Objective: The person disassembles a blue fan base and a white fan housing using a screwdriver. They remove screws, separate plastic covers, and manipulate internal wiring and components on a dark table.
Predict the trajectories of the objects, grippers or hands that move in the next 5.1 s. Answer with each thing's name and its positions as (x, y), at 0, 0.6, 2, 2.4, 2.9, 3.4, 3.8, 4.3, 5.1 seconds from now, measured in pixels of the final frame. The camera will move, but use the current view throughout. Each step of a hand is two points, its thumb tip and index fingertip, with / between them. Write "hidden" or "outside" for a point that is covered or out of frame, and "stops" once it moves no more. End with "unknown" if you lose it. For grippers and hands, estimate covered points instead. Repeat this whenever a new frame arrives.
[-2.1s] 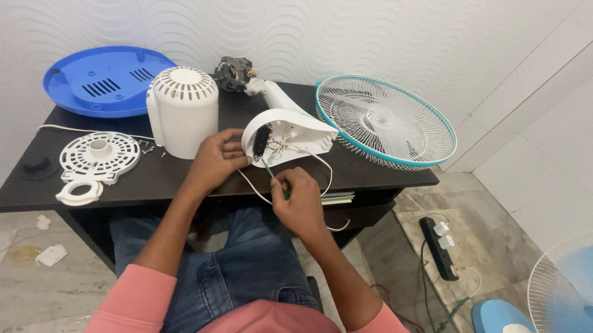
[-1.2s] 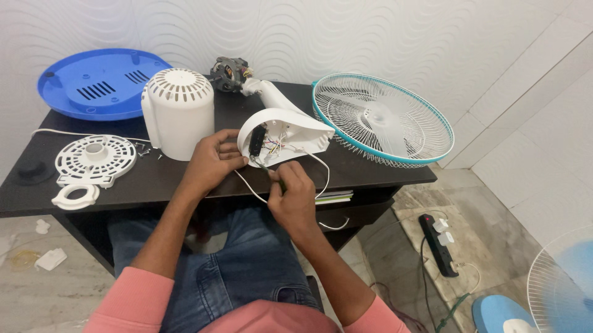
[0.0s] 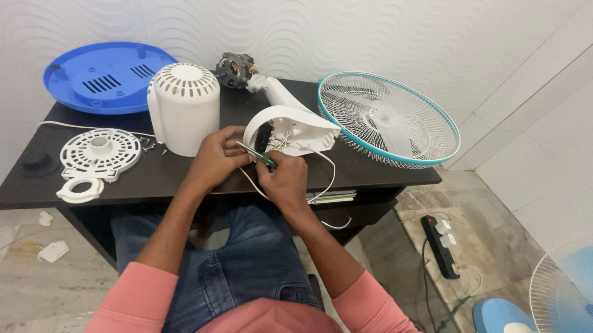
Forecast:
green-handled screwdriver: (260, 156) (259, 156) (261, 155) (261, 155) (262, 155) (263, 155) (263, 156) (272, 160) (156, 147)
white fan stand housing with motor: (289, 121) (289, 121) (291, 122) (290, 122) (291, 122) (291, 121) (289, 122) (285, 121) (265, 114)
left hand: (253, 158)/(252, 133) (253, 156)/(252, 133) (253, 157)/(253, 132) (253, 156)/(253, 132) (253, 157)/(253, 132) (254, 157)/(253, 133) (252, 157)/(252, 133) (250, 158)/(241, 132) (143, 158)/(117, 130)
right hand: (258, 159)/(263, 157) (257, 157)/(264, 160) (261, 157)/(265, 157) (258, 156)/(265, 155) (261, 157)/(266, 155) (261, 156)/(265, 156) (258, 156)/(267, 154) (259, 165)/(262, 163) (164, 149)/(165, 144)

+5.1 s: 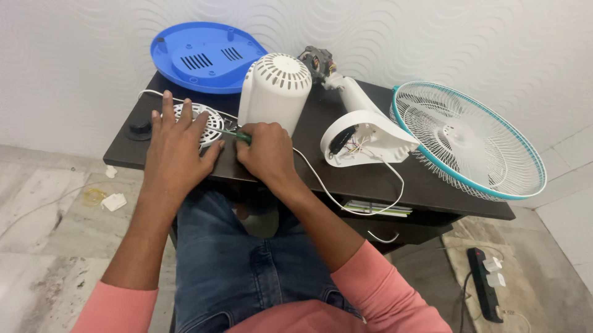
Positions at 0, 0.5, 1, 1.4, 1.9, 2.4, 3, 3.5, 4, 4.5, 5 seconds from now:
green-handled screwdriver: (233, 134) (235, 133) (340, 102) (381, 109) (366, 174) (349, 156) (354, 155) (374, 164) (379, 161) (377, 159) (375, 158)
white fan stand housing with motor: (367, 128) (367, 128) (367, 128) (367, 128) (379, 142) (386, 144) (378, 139) (373, 138) (368, 135) stops
black switch block with white buttons: (342, 140) (342, 140) (342, 140) (342, 140) (342, 140) (353, 153) (350, 158) (354, 166) (363, 166) (358, 167) (357, 167)
left hand: (220, 143)/(204, 113) (215, 139)/(203, 103) (276, 129)/(241, 66) (277, 122)/(238, 63) (332, 161)/(327, 135) (332, 154)/(332, 146) (331, 152)/(325, 148) (333, 157)/(320, 138) (337, 185)/(336, 167) (332, 180)/(334, 166) (332, 176)/(336, 162)
right hand: (241, 138)/(241, 133) (237, 135)/(242, 129) (321, 98)/(337, 120) (399, 112)/(368, 121) (349, 165)/(361, 162) (334, 154)/(349, 149) (344, 153)/(348, 147) (366, 170)/(354, 156) (375, 162)/(351, 152) (368, 161)/(352, 159) (364, 163)/(355, 166)

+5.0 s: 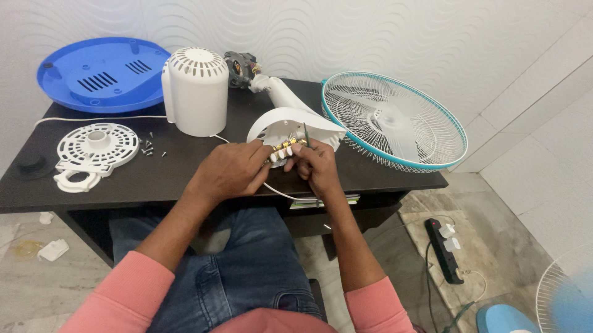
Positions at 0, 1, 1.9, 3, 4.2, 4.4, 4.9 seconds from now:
green-handled screwdriver: (307, 140) (306, 141) (300, 140) (302, 143) (306, 143) (306, 143) (292, 141)
left hand: (266, 166)/(267, 151) (267, 164)/(269, 142) (263, 162)/(280, 141) (248, 163)/(269, 136) (258, 156)/(267, 132) (260, 158)/(267, 135) (264, 162)/(264, 136)
right hand: (297, 146)/(291, 151) (301, 142)/(284, 137) (292, 141)/(280, 141) (295, 143)/(287, 148) (298, 145)/(288, 139) (298, 146)/(288, 140) (292, 148)/(280, 138)

